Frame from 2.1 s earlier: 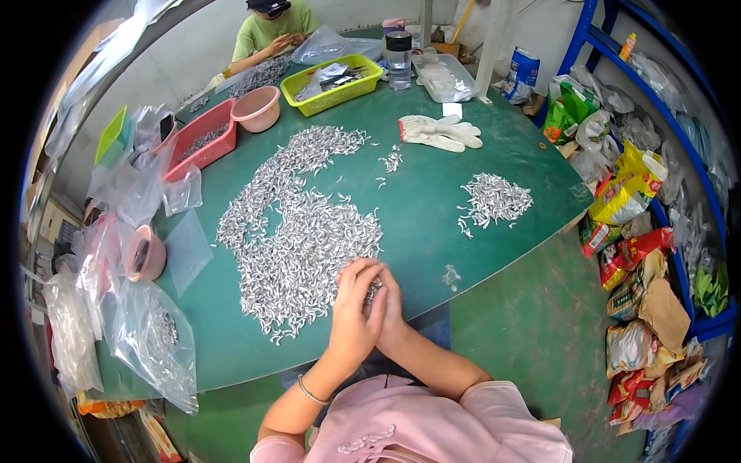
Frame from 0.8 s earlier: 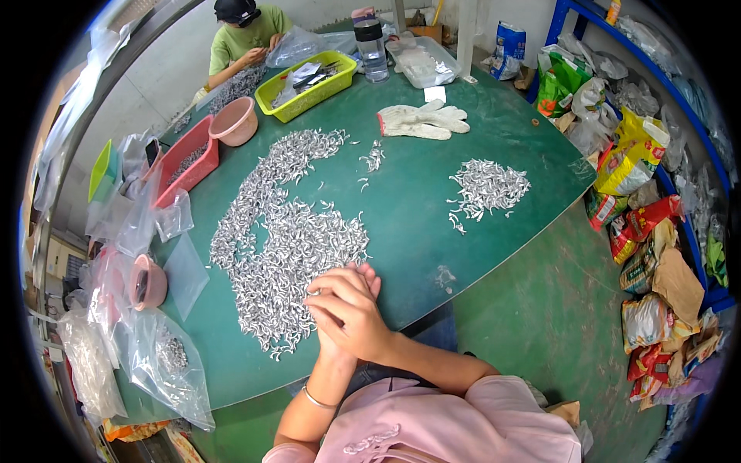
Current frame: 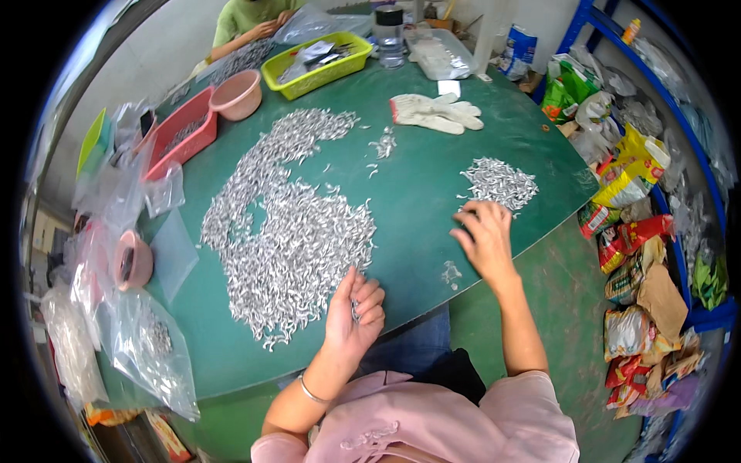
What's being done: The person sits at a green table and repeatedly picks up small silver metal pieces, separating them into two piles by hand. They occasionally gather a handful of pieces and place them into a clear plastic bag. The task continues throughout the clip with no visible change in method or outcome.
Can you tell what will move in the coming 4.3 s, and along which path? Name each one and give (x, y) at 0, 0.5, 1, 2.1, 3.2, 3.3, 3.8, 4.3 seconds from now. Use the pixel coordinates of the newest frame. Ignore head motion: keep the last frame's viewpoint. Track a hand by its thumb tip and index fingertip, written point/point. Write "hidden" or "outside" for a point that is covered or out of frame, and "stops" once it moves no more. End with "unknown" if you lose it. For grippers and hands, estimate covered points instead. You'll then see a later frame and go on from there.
handful of small silver metal pieces: (354, 309) (345, 345) (321, 347) (307, 357) (311, 343) (312, 342) (312, 335) (313, 334)
small curved silver metal piece: hidden hidden hidden (374, 235) (341, 324) (342, 324) (348, 310) hidden
left hand: (352, 269)/(357, 281) (333, 316)/(352, 313) (314, 320)/(328, 326) (305, 323)/(315, 325) (331, 332)/(336, 325) (330, 331)/(335, 324) (322, 325)/(330, 318) (324, 324)/(329, 317)
right hand: (458, 233)/(461, 218) (403, 268)/(401, 245) (342, 316)/(330, 278) (379, 237)/(371, 226) (348, 330)/(342, 316) (348, 330)/(341, 316) (354, 313)/(349, 301) (350, 280)/(346, 272)

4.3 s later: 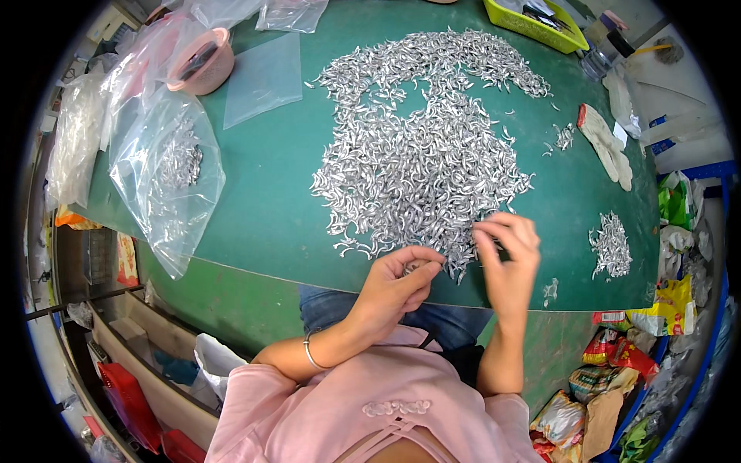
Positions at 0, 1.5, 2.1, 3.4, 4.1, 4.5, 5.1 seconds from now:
handful of small silver metal pieces: (411, 269) hidden (405, 270) (415, 268) (415, 268) (434, 211) (441, 188)
right hand: (479, 236)/(483, 227) (470, 219)/(473, 210) (483, 236)/(479, 223) (600, 253)/(604, 251) (462, 266)/(473, 222) (523, 186)/(530, 173) (503, 210)/(500, 198)

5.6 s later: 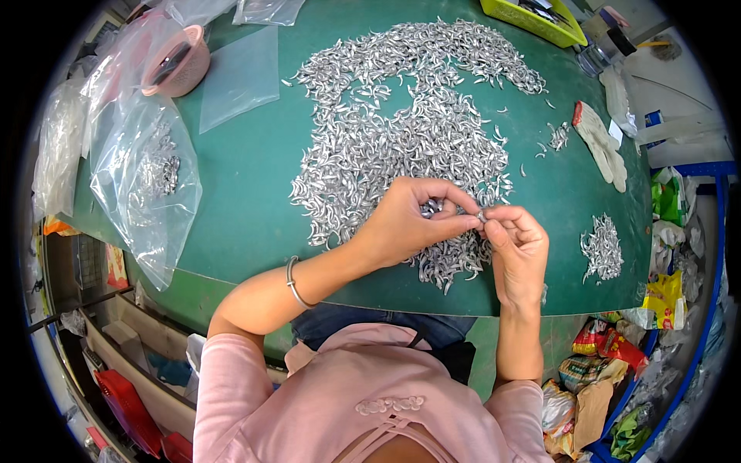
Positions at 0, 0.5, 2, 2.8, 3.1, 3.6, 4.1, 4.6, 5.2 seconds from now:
handful of small silver metal pieces: (431, 208) hidden (412, 185) (434, 217) (443, 229) (428, 274) hidden hidden (406, 259)
small curved silver metal piece: hidden hidden hidden (498, 222) (485, 243) (479, 278) hidden hidden hidden
left hand: (471, 224)/(471, 216) (471, 214)/(466, 221) (446, 174)/(454, 184) (453, 180)/(460, 182) (477, 254)/(490, 231) (470, 291)/(470, 282) (447, 265)/(457, 273) (431, 257)/(441, 260) (435, 259)/(445, 252)
right hand: (489, 223)/(487, 212) (485, 218)/(481, 216) (569, 213)/(574, 215) (508, 229)/(510, 228) (492, 250)/(491, 248) (486, 289)/(487, 285) (495, 262)/(490, 258) (476, 207)/(481, 207) (475, 259)/(474, 245)

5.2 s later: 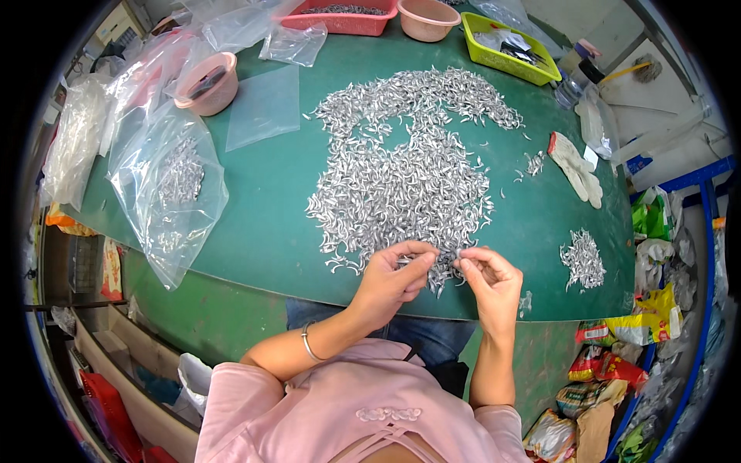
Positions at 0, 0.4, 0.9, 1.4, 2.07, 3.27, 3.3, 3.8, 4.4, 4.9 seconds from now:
handful of small silver metal pieces: (404, 262) (411, 271) (401, 273) (392, 275) (396, 279) (402, 282) (401, 282) (396, 269) (379, 276) (365, 282)
small curved silver metal piece: (457, 256) (448, 268) (534, 242) hidden hidden hidden hidden hidden hidden hidden
small curved silver metal piece: hidden hidden hidden hidden (453, 262) (437, 276) (436, 277) hidden hidden hidden
left hand: (429, 261)/(437, 256) (440, 273)/(444, 261) (410, 253)/(426, 257) (391, 247)/(413, 255) (419, 274)/(424, 263) (429, 284)/(430, 274) (429, 283)/(430, 274) (425, 271)/(426, 262) (465, 148)/(468, 155) (374, 249)/(388, 253)
right hand: (463, 262)/(461, 250) (452, 275)/(452, 265) (537, 250)/(535, 250) (456, 255)/(467, 254) (454, 268)/(454, 261) (441, 285)/(442, 276) (441, 284)/(443, 276) (448, 278)/(453, 262) (464, 277)/(472, 263) (457, 262)/(460, 257)

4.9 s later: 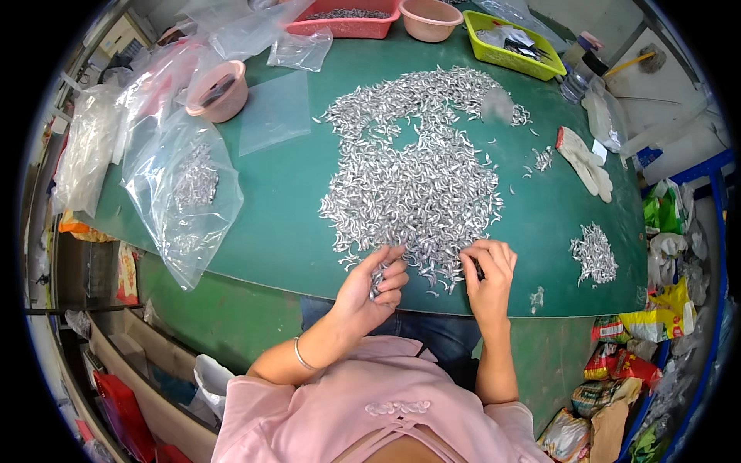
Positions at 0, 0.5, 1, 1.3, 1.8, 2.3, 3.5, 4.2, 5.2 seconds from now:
handful of small silver metal pieces: (376, 280) (392, 284) (408, 288) (410, 287) (401, 286) (397, 284) (401, 285) stops
small curved silver metal piece: hidden (468, 268) (451, 286) hidden hidden hidden hidden hidden hidden
left hand: (385, 248)/(399, 252) (425, 274)/(438, 274) (439, 287)/(444, 280) (438, 284)/(443, 282) (427, 284)/(432, 281) (424, 281)/(431, 277) (428, 279)/(436, 277) (432, 282)/(436, 275) (437, 292)/(438, 281)
right hand: (467, 259)/(469, 254) (468, 274)/(473, 262) (459, 290)/(465, 283) (485, 275)/(493, 267) (481, 261)/(485, 255) (458, 260)/(462, 257) (458, 245)/(464, 240) (441, 288)/(441, 283) (461, 283)/(461, 274)

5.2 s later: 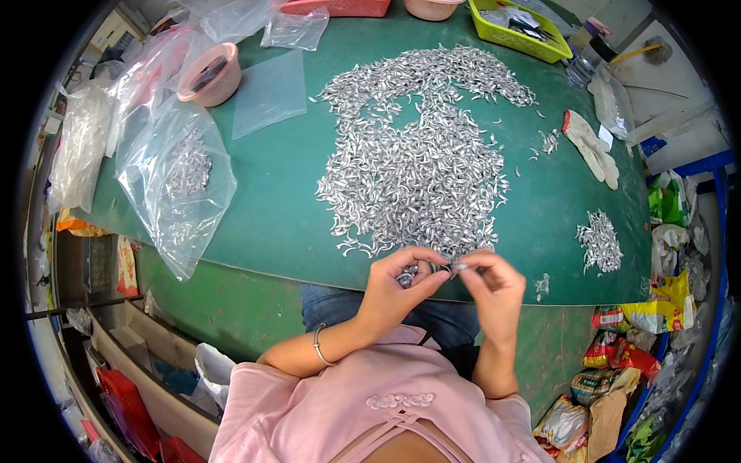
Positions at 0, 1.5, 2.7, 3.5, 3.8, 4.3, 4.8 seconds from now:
handful of small silver metal pieces: (406, 275) (410, 280) (408, 269) (402, 260) (397, 267) (399, 261) (396, 148)
left hand: (442, 277)/(443, 266) (440, 281)/(444, 271) (439, 266)/(442, 261) (431, 258)/(434, 248) (426, 262)/(428, 248) (426, 258)/(430, 251) (426, 149)/(426, 141)
right hand: (466, 268)/(467, 259) (460, 230)/(462, 223) (451, 270)/(451, 260) (519, 228)/(525, 211) (436, 232)/(438, 201) (478, 210)/(481, 197) (450, 163)/(453, 160)

